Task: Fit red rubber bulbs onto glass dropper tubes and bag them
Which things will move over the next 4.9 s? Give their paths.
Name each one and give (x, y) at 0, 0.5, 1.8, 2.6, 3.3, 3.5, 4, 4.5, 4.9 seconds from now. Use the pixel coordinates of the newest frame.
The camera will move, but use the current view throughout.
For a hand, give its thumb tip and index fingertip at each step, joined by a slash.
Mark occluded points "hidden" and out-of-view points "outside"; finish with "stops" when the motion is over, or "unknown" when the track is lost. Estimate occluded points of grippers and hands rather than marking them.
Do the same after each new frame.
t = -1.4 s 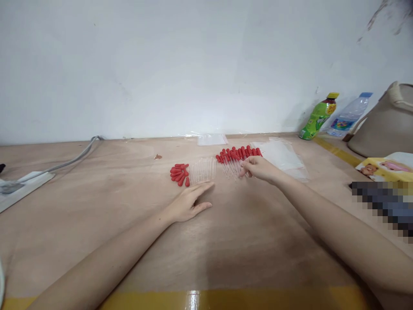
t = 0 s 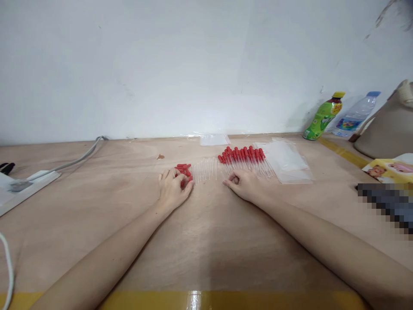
red rubber bulb: (188, 180) (205, 192) (208, 191) (210, 195) (214, 189) (233, 155) (236, 151) hidden hidden
glass dropper tube: (223, 180) (230, 190) (222, 192) (224, 195) (225, 190) (241, 165) hidden hidden hidden
left hand: (192, 180)/(186, 182) (208, 194)/(208, 192) (213, 195)/(214, 193) (214, 199)/(215, 197) (210, 197)/(211, 186) (208, 196)/(211, 189) (208, 196)/(211, 193) (190, 178)/(186, 180) (184, 175)/(182, 177)
right hand: (226, 181)/(232, 183) (231, 190)/(239, 191) (227, 191)/(224, 193) (228, 194)/(228, 198) (232, 188)/(229, 191) (243, 167)/(240, 171) (234, 156)/(239, 163) (214, 168)/(219, 171) (227, 187)/(233, 188)

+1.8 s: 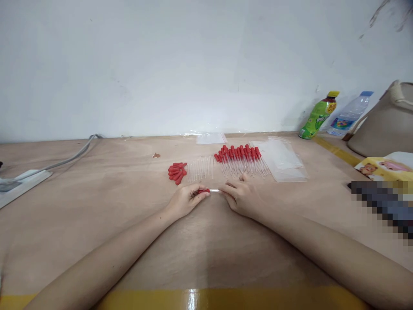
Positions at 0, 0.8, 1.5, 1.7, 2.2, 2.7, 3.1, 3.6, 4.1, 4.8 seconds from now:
red rubber bulb: (203, 190) (205, 194) (210, 188) (229, 154) (232, 150) hidden hidden hidden hidden hidden
glass dropper tube: (217, 190) (220, 193) (221, 188) (237, 163) hidden hidden hidden hidden hidden hidden
red rubber bulb: hidden hidden hidden hidden hidden hidden (173, 177) (175, 177) (183, 174) (202, 183)
left hand: (209, 194)/(210, 192) (210, 198)/(211, 195) (206, 196)/(207, 185) (204, 195)/(206, 188) (204, 195)/(207, 192) (186, 177)/(182, 179) (180, 174)/(178, 176) (180, 175)/(180, 176) (183, 174)/(188, 169) (203, 187)/(206, 185)
right hand: (223, 190)/(220, 192) (224, 192)/(224, 197) (227, 187)/(225, 190) (238, 166)/(237, 170) (230, 154)/(235, 162) (210, 167)/(216, 169) (223, 185)/(229, 187) (228, 189)/(233, 191) (233, 183)/(229, 181) (224, 189)/(219, 189)

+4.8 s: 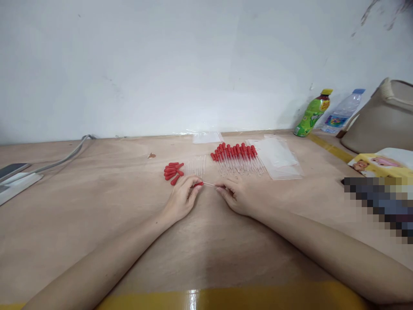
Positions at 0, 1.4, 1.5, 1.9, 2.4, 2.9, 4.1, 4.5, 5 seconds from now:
red rubber bulb: (198, 183) (200, 194) (200, 195) (199, 191) (235, 143) hidden hidden hidden hidden
glass dropper tube: (212, 184) (215, 193) (215, 194) (213, 191) (241, 154) hidden hidden hidden hidden
red rubber bulb: (175, 179) (175, 179) (175, 179) (175, 179) (175, 179) (175, 179) (198, 185) (199, 184) (202, 191)
glass dropper tube: hidden hidden hidden hidden hidden hidden (219, 179) (215, 185) (216, 190)
left hand: (199, 187)/(202, 185) (205, 197)/(207, 196) (205, 197)/(207, 196) (204, 194)/(206, 192) (199, 191)/(202, 184) (198, 189)/(199, 188) (202, 186)/(203, 184) (203, 187)/(204, 185) (205, 193)/(208, 194)
right hand: (219, 189)/(215, 188) (220, 192)/(219, 196) (219, 192)/(219, 197) (216, 191)/(215, 195) (237, 154)/(238, 162) (220, 158)/(224, 162) (224, 182)/(220, 181) (220, 188)/(215, 187) (221, 190)/(215, 191)

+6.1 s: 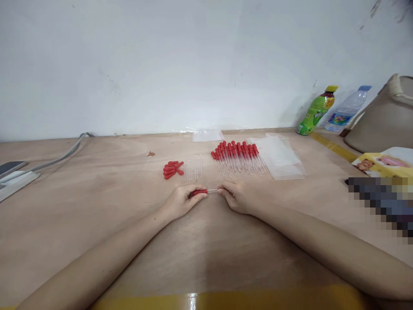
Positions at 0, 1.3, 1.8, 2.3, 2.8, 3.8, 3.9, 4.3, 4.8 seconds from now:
red rubber bulb: (200, 191) (243, 137) (242, 144) hidden hidden hidden hidden hidden hidden
glass dropper tube: (215, 190) (252, 145) hidden hidden hidden hidden hidden hidden hidden
red rubber bulb: hidden hidden hidden (170, 171) (176, 171) (201, 180) (201, 180) (200, 182) (201, 184)
glass dropper tube: hidden hidden hidden hidden (209, 172) (216, 178) (216, 179) (213, 182) (214, 183)
left hand: (205, 195)/(207, 192) (200, 192)/(204, 188) (200, 192)/(204, 191) (177, 171)/(175, 168) (180, 171)/(182, 167) (204, 185)/(203, 178) (204, 185)/(204, 179) (202, 183)/(205, 181) (205, 188)/(206, 184)
right hand: (220, 190)/(218, 194) (248, 146)/(249, 155) (242, 152)/(245, 155) (200, 163)/(205, 163) (211, 172)/(214, 174) (222, 180)/(220, 182) (220, 181)/(218, 183) (219, 184)/(216, 187) (220, 184)/(217, 184)

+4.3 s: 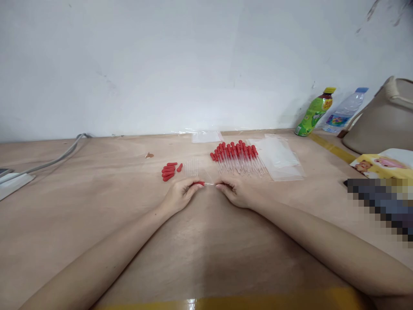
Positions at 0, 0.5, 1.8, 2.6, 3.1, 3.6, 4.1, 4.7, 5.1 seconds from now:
red rubber bulb: (199, 183) (200, 186) (239, 138) hidden hidden hidden hidden hidden hidden
glass dropper tube: (212, 184) (214, 185) (245, 148) hidden hidden hidden hidden hidden hidden
red rubber bulb: hidden hidden (185, 192) (185, 182) (188, 180) (199, 182) (203, 186) (204, 188) (203, 190)
glass dropper tube: hidden hidden hidden (206, 169) (210, 172) (219, 181) (217, 186) (218, 187) (216, 190)
left hand: (201, 185)/(204, 183) (204, 190)/(205, 186) (195, 190)/(190, 190) (188, 182)/(186, 182) (189, 182)/(191, 179) (201, 184)/(204, 183) (206, 188)/(208, 187) (208, 191)/(210, 190) (208, 193)/(210, 193)
right hand: (218, 185)/(215, 189) (220, 186)/(217, 186) (242, 149)/(245, 156) (208, 166)/(213, 167) (214, 172)/(217, 173) (226, 183)/(222, 183) (224, 185)/(220, 188) (225, 187)/(220, 189) (221, 190)/(218, 193)

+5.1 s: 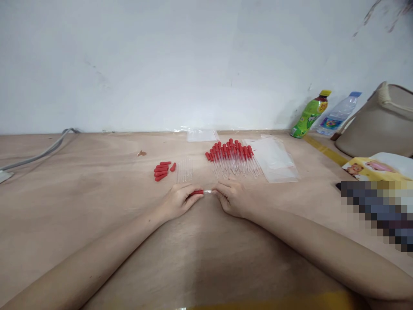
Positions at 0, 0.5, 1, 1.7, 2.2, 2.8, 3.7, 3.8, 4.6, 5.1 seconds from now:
red rubber bulb: (197, 192) (195, 187) (248, 148) hidden hidden hidden hidden hidden hidden hidden
red rubber bulb: (174, 167) (174, 167) (178, 168) (183, 170) (179, 171) (174, 171) (186, 177) (190, 178) (193, 185) (192, 183)
glass dropper tube: hidden hidden hidden hidden hidden hidden (212, 172) (211, 175) (207, 184) (208, 182)
left hand: (202, 195)/(204, 194) (196, 191)/(200, 184) (187, 180)/(185, 169) (207, 188)/(203, 168) (186, 168)/(187, 161) (181, 170)/(174, 170) (187, 181)/(188, 177) (189, 183)/(189, 176) (196, 186)/(199, 185) (198, 186)/(198, 182)
right hand: (216, 191)/(212, 195) (210, 190)/(209, 193) (246, 149)/(248, 155) (227, 157)/(229, 160) (210, 166)/(212, 167) (207, 165)/(210, 164) (220, 176)/(212, 173) (218, 178)/(212, 177) (212, 183)/(209, 186) (215, 182)/(212, 183)

